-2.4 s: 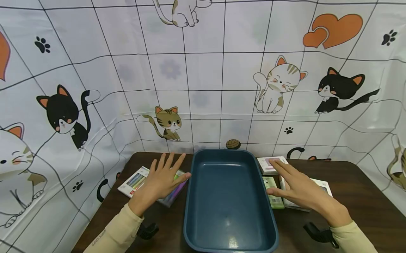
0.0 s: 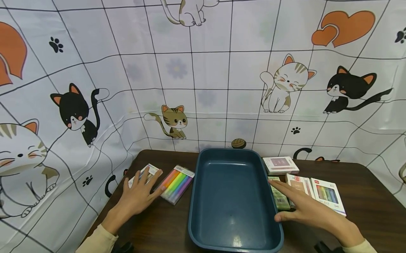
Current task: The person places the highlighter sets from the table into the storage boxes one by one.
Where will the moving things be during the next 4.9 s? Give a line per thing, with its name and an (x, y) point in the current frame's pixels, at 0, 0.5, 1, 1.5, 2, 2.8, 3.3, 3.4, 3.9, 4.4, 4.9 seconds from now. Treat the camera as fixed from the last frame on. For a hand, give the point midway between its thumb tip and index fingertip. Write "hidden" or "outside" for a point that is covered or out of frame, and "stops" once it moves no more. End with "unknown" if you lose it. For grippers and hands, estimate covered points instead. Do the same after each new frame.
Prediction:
left hand: (161, 178) (158, 178) (153, 178) (149, 177) (148, 177) (146, 176) (144, 177) (144, 176) (142, 177) stops
right hand: (268, 197) (269, 201) (270, 204) (270, 206) stops

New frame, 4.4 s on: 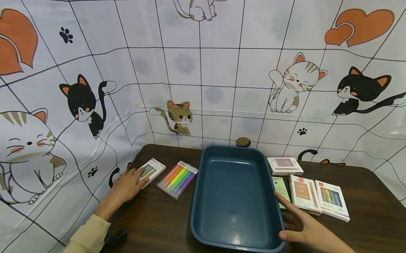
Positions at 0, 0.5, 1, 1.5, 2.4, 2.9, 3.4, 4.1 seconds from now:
white box of pastel highlighters: (149, 172) (148, 172) (148, 172) (148, 176) (147, 175) (155, 171) (168, 170) (187, 175)
left hand: (145, 172) (144, 173) (145, 174) (145, 177) (147, 176) (154, 168) (167, 168) (184, 173)

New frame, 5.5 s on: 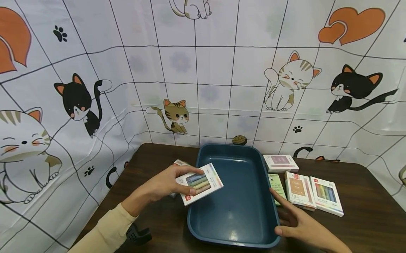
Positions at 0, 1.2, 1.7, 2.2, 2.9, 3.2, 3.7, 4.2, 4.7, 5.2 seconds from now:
white box of pastel highlighters: (199, 184) (215, 201) (222, 209) (226, 215) (226, 226) stops
left hand: (197, 181) (212, 199) (220, 206) (225, 213) (228, 206) (229, 206) (228, 195) unknown

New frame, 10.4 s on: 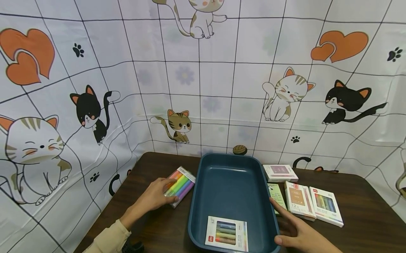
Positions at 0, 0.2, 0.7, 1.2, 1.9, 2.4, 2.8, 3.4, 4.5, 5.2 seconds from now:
clear pack of neon highlighters: (178, 186) (177, 188) (177, 189) (175, 192) (172, 190) (168, 186) (169, 183) (175, 183) (189, 189) (205, 195)
left hand: (175, 189) (175, 190) (175, 192) (172, 194) (169, 193) (165, 188) (165, 184) (170, 184) (182, 189) (198, 195)

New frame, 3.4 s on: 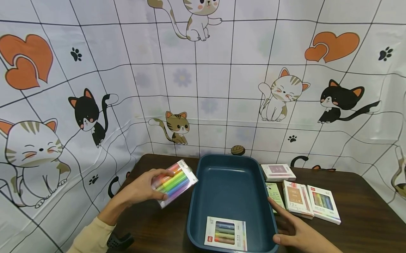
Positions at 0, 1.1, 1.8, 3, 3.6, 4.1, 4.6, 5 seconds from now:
clear pack of neon highlighters: (174, 183) (187, 189) (203, 195) (227, 213) (231, 220) (233, 226) stops
left hand: (168, 185) (181, 190) (196, 195) (219, 213) (224, 220) (232, 203) (230, 202) (222, 192)

